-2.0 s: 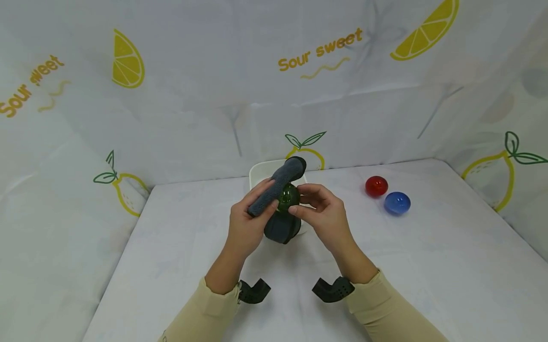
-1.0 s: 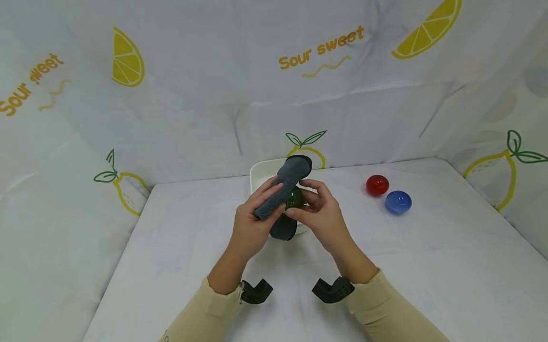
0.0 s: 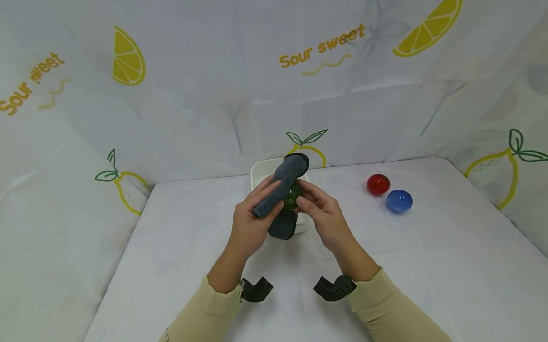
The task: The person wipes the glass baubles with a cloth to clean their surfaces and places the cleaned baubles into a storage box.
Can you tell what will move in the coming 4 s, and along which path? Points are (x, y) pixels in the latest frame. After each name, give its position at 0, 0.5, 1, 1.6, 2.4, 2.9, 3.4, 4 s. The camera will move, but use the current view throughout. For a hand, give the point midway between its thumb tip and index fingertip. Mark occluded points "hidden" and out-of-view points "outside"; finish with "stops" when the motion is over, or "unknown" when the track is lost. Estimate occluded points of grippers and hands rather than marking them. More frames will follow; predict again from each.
right hand: (303, 190) (300, 198) (299, 199) (297, 203) (302, 193) (301, 196) (292, 206) (296, 200)

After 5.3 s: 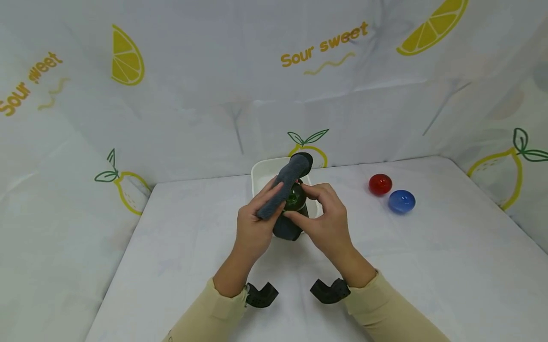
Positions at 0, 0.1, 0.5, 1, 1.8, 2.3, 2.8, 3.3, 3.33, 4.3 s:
right hand: (299, 201) (299, 201) (304, 199) (308, 191) (313, 190) (314, 190) (303, 197) (301, 195) (301, 196) (294, 205)

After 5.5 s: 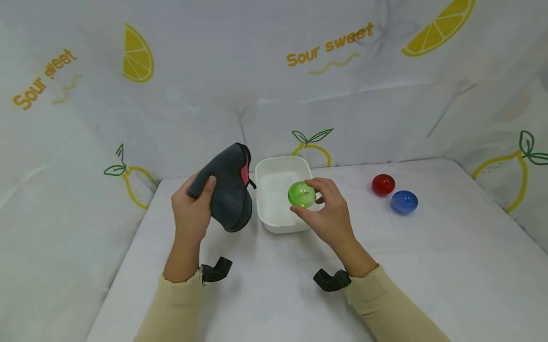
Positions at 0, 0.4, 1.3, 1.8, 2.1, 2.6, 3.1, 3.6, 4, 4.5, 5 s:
dark gray cleaning cloth: (227, 187) (201, 188) (221, 211) stops
green glass bauble: (301, 195) (298, 196) (268, 202) (262, 203) (260, 199) (256, 178) stops
left hand: (218, 173) (208, 186) (249, 233) stops
right hand: (305, 197) (303, 199) (291, 203) (284, 204) (282, 197) (296, 192) (357, 179) (388, 185) stops

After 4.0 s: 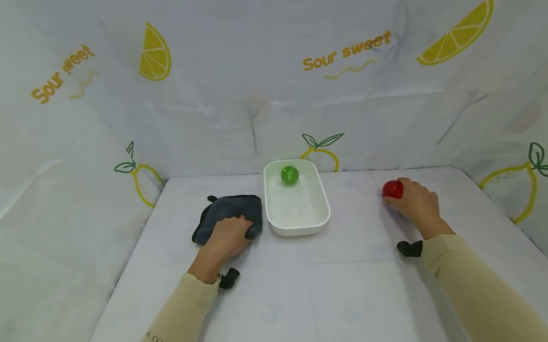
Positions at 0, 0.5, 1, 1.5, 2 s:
dark gray cleaning cloth: (230, 211) (229, 211) (229, 211) (234, 214) (220, 199)
red glass bauble: (393, 190) (394, 191) (391, 192) (371, 175) (344, 172)
left hand: (258, 234) (258, 234) (258, 231) (246, 221) (216, 184)
right hand: (400, 192) (402, 192) (399, 193) (377, 174) (352, 170)

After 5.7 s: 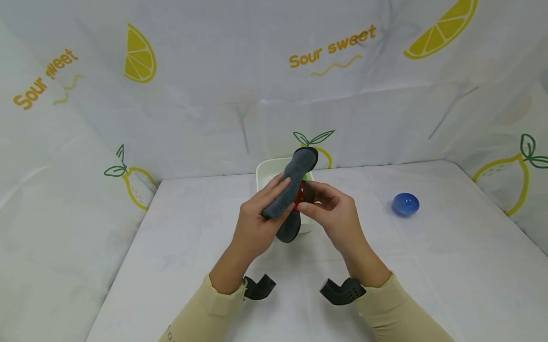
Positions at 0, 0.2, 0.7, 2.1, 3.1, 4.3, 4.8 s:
red glass bauble: (303, 194) (302, 194) (301, 196) (306, 195) (303, 193) (307, 186) (310, 184)
right hand: (308, 195) (305, 197) (306, 198) (317, 191) (318, 192) (325, 186) (319, 187)

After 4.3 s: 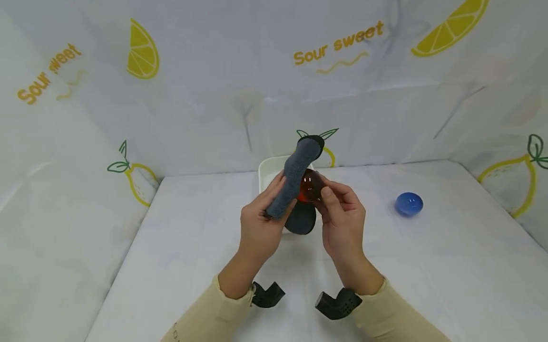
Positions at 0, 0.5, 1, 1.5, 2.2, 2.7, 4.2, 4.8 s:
right hand: (329, 186) (323, 186) (323, 185) (322, 183) (321, 192) (324, 185) (321, 187) (312, 197)

